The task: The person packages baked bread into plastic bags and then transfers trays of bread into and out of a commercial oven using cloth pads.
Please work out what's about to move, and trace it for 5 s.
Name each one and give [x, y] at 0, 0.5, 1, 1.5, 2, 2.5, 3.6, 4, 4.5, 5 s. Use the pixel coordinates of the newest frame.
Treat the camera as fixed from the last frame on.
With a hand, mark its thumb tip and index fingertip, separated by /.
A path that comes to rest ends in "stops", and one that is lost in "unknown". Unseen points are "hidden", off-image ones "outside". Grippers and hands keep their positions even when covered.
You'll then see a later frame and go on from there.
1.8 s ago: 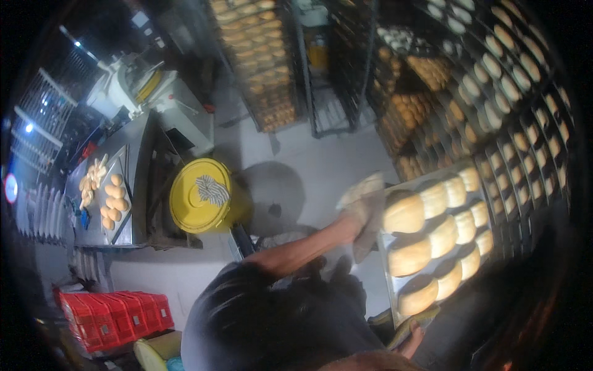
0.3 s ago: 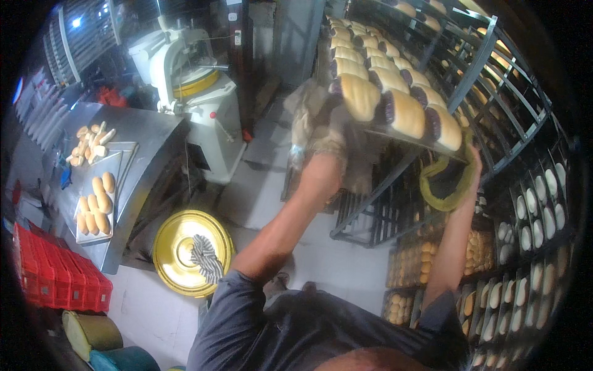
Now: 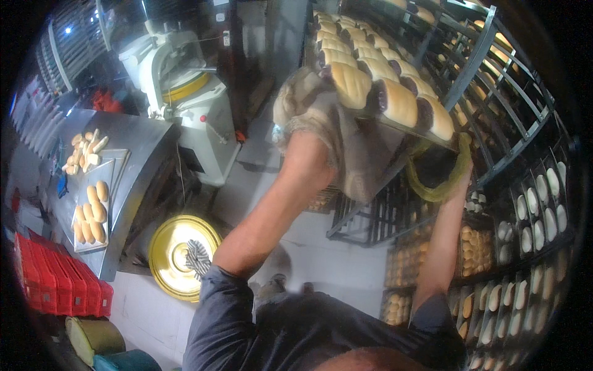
beige cloth pad: [332, 134] [328, 123] [325, 82] [373, 189] outside hidden hidden outside outside [348, 304]
green-edged oven pad: [439, 169] [417, 163] [406, 200] [386, 283] outside hidden hidden outside hidden outside
metal tray of purple-filled loaves: [378, 79] [382, 75] [371, 50] [389, 91] stops
metal tray of purple-filled loaves: hidden hidden hidden hidden hidden hidden hidden hidden outside [476, 302]
left hand: [326, 97]/[343, 93] [323, 94]/[334, 90] [321, 58]/[330, 56] [357, 176]/[366, 177] outside unknown
right hand: [463, 141]/[449, 131] [456, 143]/[439, 134] [442, 183]/[424, 178] [395, 292]/[387, 288] outside unknown

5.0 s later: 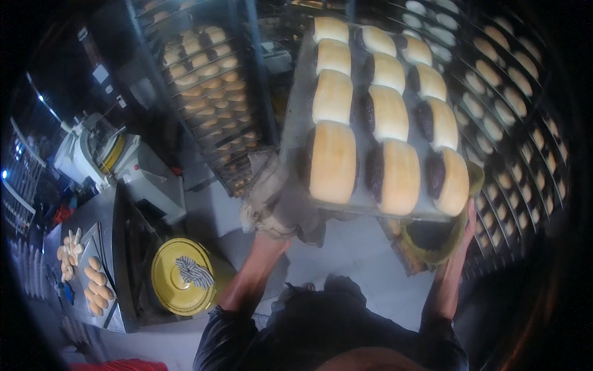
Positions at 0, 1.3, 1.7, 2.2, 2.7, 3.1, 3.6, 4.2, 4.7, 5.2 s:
beige cloth pad: [281, 204] [156, 135] [150, 133] [143, 114] [159, 83] [165, 75] [168, 71] [163, 68] [147, 76] [194, 105]
green-edged oven pad: [437, 230] [277, 83] [282, 36] [284, 33] [258, 71] [253, 52] [259, 46] [261, 56] [290, 95] [304, 112]
metal tray of purple-filled loaves: [382, 119] [195, 64] [198, 60] [192, 54] [193, 41] [195, 34] [194, 30] [194, 30] [196, 40] [196, 40]
purple-filled bread loaf: [449, 182] [226, 55] [216, 57] [224, 51] [242, 45] [220, 23] [220, 23] [221, 23] [226, 34] hidden
left hand: [281, 204]/[290, 196] [152, 134]/[151, 129] [146, 131]/[148, 124] [138, 111]/[143, 102] [144, 74]/[150, 69] [151, 65]/[155, 61] [152, 66]/[158, 62] [157, 57]/[157, 55] [144, 81]/[141, 81] [153, 76]/[148, 73]
right hand: [473, 200]/[460, 190] [279, 48]/[273, 51] [281, 54]/[274, 55] [280, 32]/[272, 34] [266, 29]/[255, 31] [248, 61]/[257, 45] [256, 51]/[262, 37] [260, 58]/[263, 47] [287, 92]/[293, 86] [301, 111]/[309, 106]

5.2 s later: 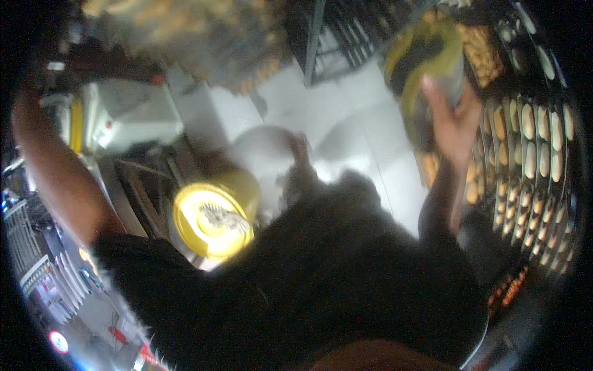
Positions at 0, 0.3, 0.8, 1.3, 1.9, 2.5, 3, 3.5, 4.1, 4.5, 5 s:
beige cloth pad: [159, 61] [312, 126] [471, 201] [487, 256] [513, 249] [515, 256] [511, 258] [506, 241] [477, 251] [439, 282] [385, 288]
green-edged oven pad: [426, 79] [463, 179] [476, 255] [462, 325] [464, 301] [488, 289] [502, 273] [480, 288] [432, 305] [419, 327] [449, 301]
metal tray of purple-filled loaves: hidden hidden hidden [519, 273] [519, 273] [518, 265] [520, 268] [507, 280] [481, 283] [467, 300] [474, 301]
left hand: [62, 38]/[54, 40] [282, 109]/[264, 71] [482, 195]/[481, 194] [496, 254]/[491, 257] [518, 248]/[517, 248] [518, 263]/[519, 262] [514, 261]/[512, 261] [515, 238]/[512, 240] [484, 246]/[483, 245] [445, 283]/[452, 274] [387, 295]/[395, 284]
right hand: [427, 80]/[433, 66] [467, 185]/[473, 169] [475, 264]/[473, 254] [463, 323]/[462, 326] [468, 296]/[466, 301] [492, 290]/[486, 290] [505, 282]/[506, 278] [483, 297]/[483, 293] [441, 314]/[438, 307] [427, 334]/[427, 325] [468, 303]/[466, 292]

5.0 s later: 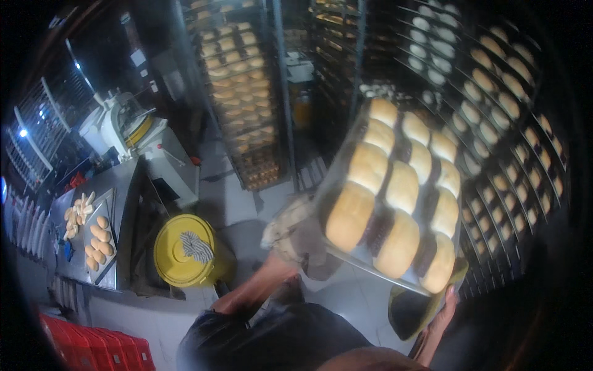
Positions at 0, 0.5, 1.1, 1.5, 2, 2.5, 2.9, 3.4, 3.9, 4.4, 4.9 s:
beige cloth pad: [301, 237] [187, 146] [204, 82] [207, 89] [205, 71] [205, 59] [205, 59] [256, 114] [350, 224] [407, 290] [440, 306]
green-edged oven pad: [424, 304] [330, 128] [304, 51] [315, 57] [305, 55] [280, 49] [294, 80] [316, 193] [364, 305] [455, 368] [465, 357]
metal tray of purple-filled loaves: [398, 195] [228, 73] [226, 40] [223, 43] [223, 39] [225, 32] [228, 34] hidden hidden hidden hidden
left hand: [307, 255]/[312, 235] [197, 140]/[188, 131] [196, 76]/[203, 72] [217, 93]/[210, 85] [213, 84]/[212, 75] [200, 48]/[203, 46] [199, 51]/[201, 49] [206, 56]/[202, 50] [352, 205]/[362, 211] [420, 274]/[420, 283] [453, 295]/[448, 303]
right hand: [453, 289]/[444, 284] [341, 86]/[335, 89] [301, 20]/[300, 23] [311, 23]/[308, 26] [301, 27]/[296, 30] [286, 25]/[279, 29] [303, 54]/[298, 61] [329, 179]/[323, 188] [379, 314]/[369, 309] [458, 364]/outside [470, 337]/[477, 349]

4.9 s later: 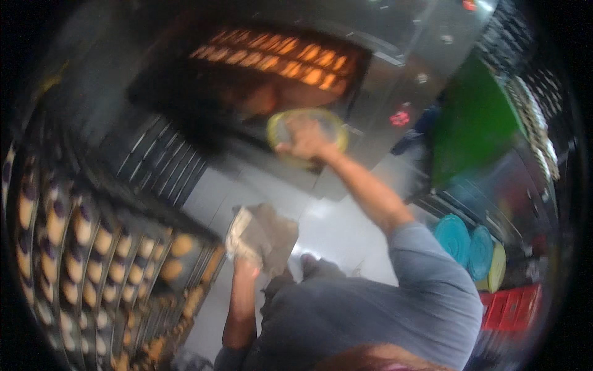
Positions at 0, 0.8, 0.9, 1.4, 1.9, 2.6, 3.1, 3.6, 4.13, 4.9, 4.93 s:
beige cloth pad: [262, 237] [295, 139] [300, 139] [277, 218] [289, 347] [260, 322] [258, 336] [259, 331] [262, 335] [268, 338] [267, 337]
left hand: [241, 229]/[251, 220] [299, 137]/[289, 135] [312, 142]/[301, 137] [282, 223]/[274, 212] [287, 337]/[288, 332] [261, 321]/[262, 322] [260, 329]/[260, 330] [261, 330]/[262, 331] [263, 334]/[264, 335] stops
right hand: [279, 148]/[288, 118] [450, 8]/[464, 3] [451, 7]/[464, 3] [285, 148]/[289, 120] [281, 147]/[282, 117] [280, 146]/[277, 118] [281, 146]/[274, 123] [282, 145]/[272, 121] stops

